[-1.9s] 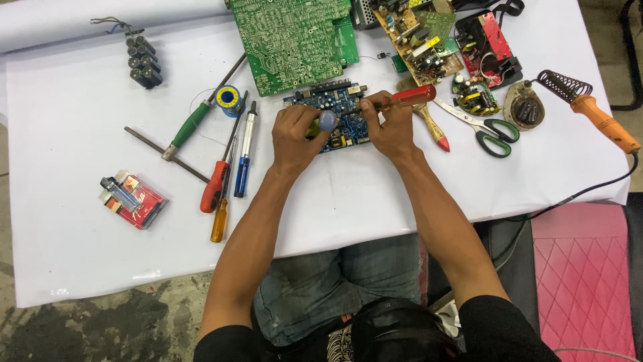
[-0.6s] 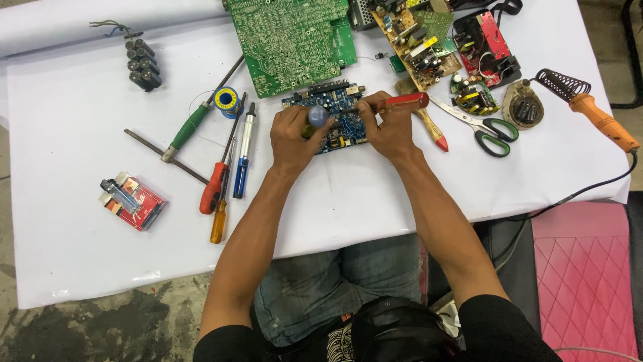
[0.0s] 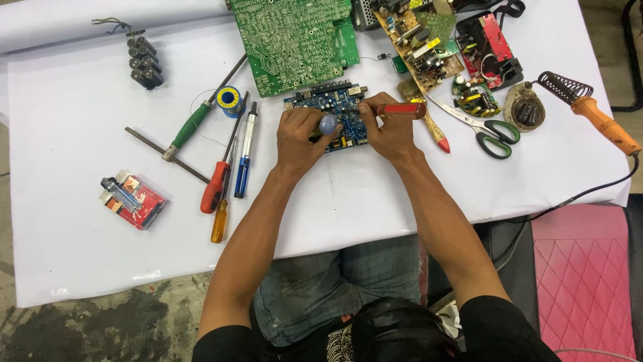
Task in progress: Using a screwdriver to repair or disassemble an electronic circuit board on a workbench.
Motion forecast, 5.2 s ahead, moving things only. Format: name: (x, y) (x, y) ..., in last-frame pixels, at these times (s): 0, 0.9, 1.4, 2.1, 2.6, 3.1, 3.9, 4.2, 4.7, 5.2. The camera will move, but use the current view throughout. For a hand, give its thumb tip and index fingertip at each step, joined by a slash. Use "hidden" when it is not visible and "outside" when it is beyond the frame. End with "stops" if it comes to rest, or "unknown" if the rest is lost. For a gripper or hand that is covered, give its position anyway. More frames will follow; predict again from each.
red-handled screwdriver: (385, 111) (392, 106) (395, 104) stops
yellow screwdriver with blue cap: (323, 127) (311, 117) (313, 121) (318, 123) stops
left hand: (339, 127)/(327, 118) (330, 115)/(315, 108) (332, 117)/(318, 114) (336, 122)/(325, 114) stops
right hand: (361, 105)/(361, 109) (366, 97)/(360, 99) stops

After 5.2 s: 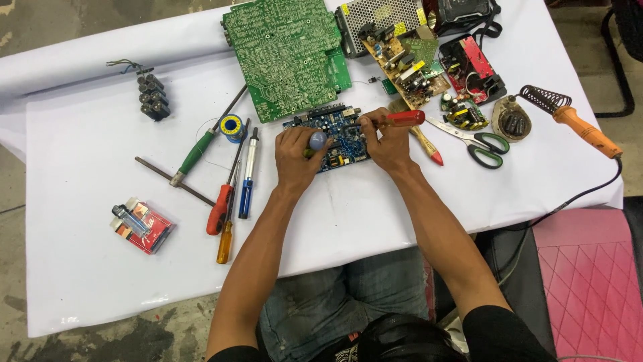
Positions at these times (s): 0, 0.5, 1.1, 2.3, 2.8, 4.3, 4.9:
red-handled screwdriver: (388, 121) (390, 117) (389, 116) (374, 129) (378, 126) (370, 134) (372, 145)
right hand: (363, 117)/(361, 124) (362, 118)/(360, 125) (364, 118)/(361, 124) (349, 126)/(347, 131) (351, 126)/(346, 132) (345, 131)/(341, 134) (344, 139)/(336, 138)

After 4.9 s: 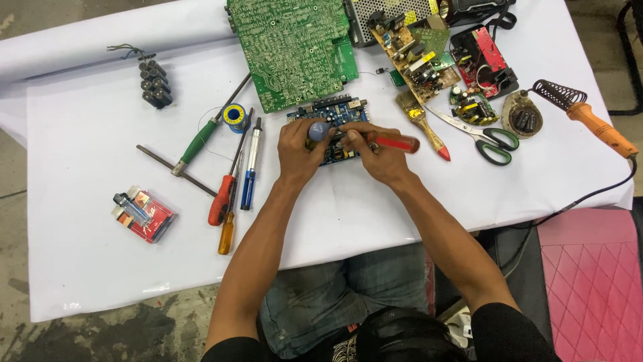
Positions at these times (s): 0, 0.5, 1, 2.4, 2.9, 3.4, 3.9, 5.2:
red-handled screwdriver: (377, 139) (425, 314) (435, 327) (438, 314) (402, 107) (382, 115) (384, 117) (397, 116)
right hand: (349, 132)/(340, 131) (424, 339)/(391, 334) (462, 343)/outside (419, 291)/(397, 265) (365, 106)/(356, 101) (358, 113)/(355, 117) (358, 113)/(357, 119) (369, 108)/(363, 112)

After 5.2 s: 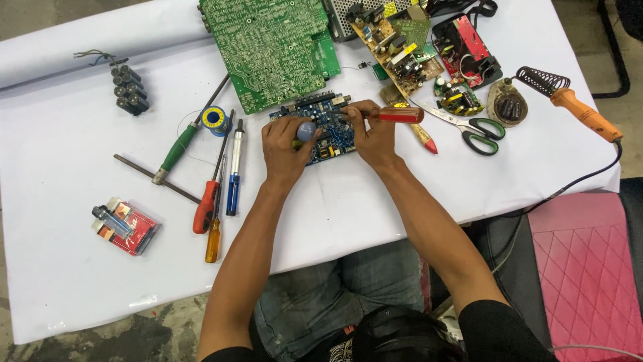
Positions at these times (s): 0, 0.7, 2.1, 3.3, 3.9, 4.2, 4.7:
right hand: (351, 107)/(345, 112) (347, 110)/(344, 113) (349, 109)/(342, 114) (358, 108)/(353, 117) (349, 113)/(342, 122) (352, 112)/(345, 121) (356, 113)/(349, 128)

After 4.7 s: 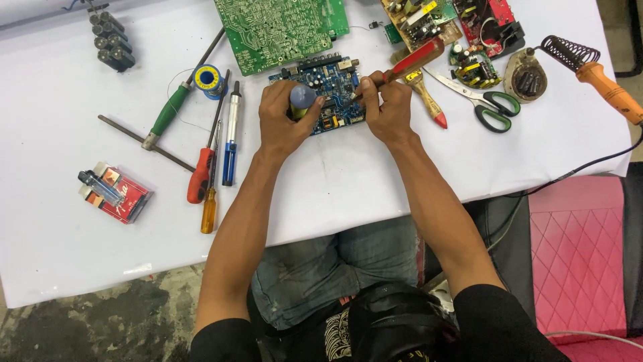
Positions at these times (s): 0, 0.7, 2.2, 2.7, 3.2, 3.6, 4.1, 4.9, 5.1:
red-handled screwdriver: (394, 73) (390, 74) (401, 63) (401, 69) (398, 75) (386, 82) (375, 90) (381, 86) (383, 86)
yellow screwdriver with blue cap: (300, 101) (307, 108) (317, 112) (317, 110) (300, 98) stops
left hand: (322, 98)/(308, 92) (329, 114)/(316, 104) (339, 116)/(327, 104) (341, 115)/(326, 106) (324, 97)/(309, 92) (318, 92)/(303, 83) stops
right hand: (366, 79)/(356, 95) (361, 81)/(352, 97) (369, 72)/(359, 89) (371, 71)/(360, 86) (366, 75)/(358, 85) (352, 81)/(344, 87) (342, 88)/(337, 92) (351, 82)/(341, 86) (352, 81)/(342, 87)

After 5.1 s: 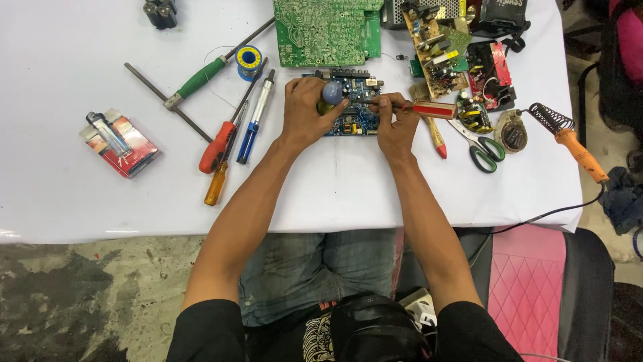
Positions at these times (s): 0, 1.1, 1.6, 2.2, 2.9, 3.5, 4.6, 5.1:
red-handled screwdriver: (409, 107) (404, 107) (404, 107) (407, 111) (388, 116) (391, 115) (389, 122) (394, 115)
yellow screwdriver with blue cap: (330, 98) (328, 95) (327, 94) (320, 91) (319, 103) (320, 108) (317, 106) (323, 110)
left hand: (348, 102)/(333, 91) (344, 98)/(330, 89) (343, 97)/(329, 89) (340, 99)/(327, 83) (330, 120)/(323, 105) (332, 124)/(327, 111) (329, 123)/(326, 108) (334, 126)/(331, 112)
right hand: (384, 96)/(372, 100) (375, 98)/(365, 103) (374, 99)/(364, 105) (378, 105)/(366, 109) (362, 112)/(359, 118) (365, 112)/(360, 120) stops

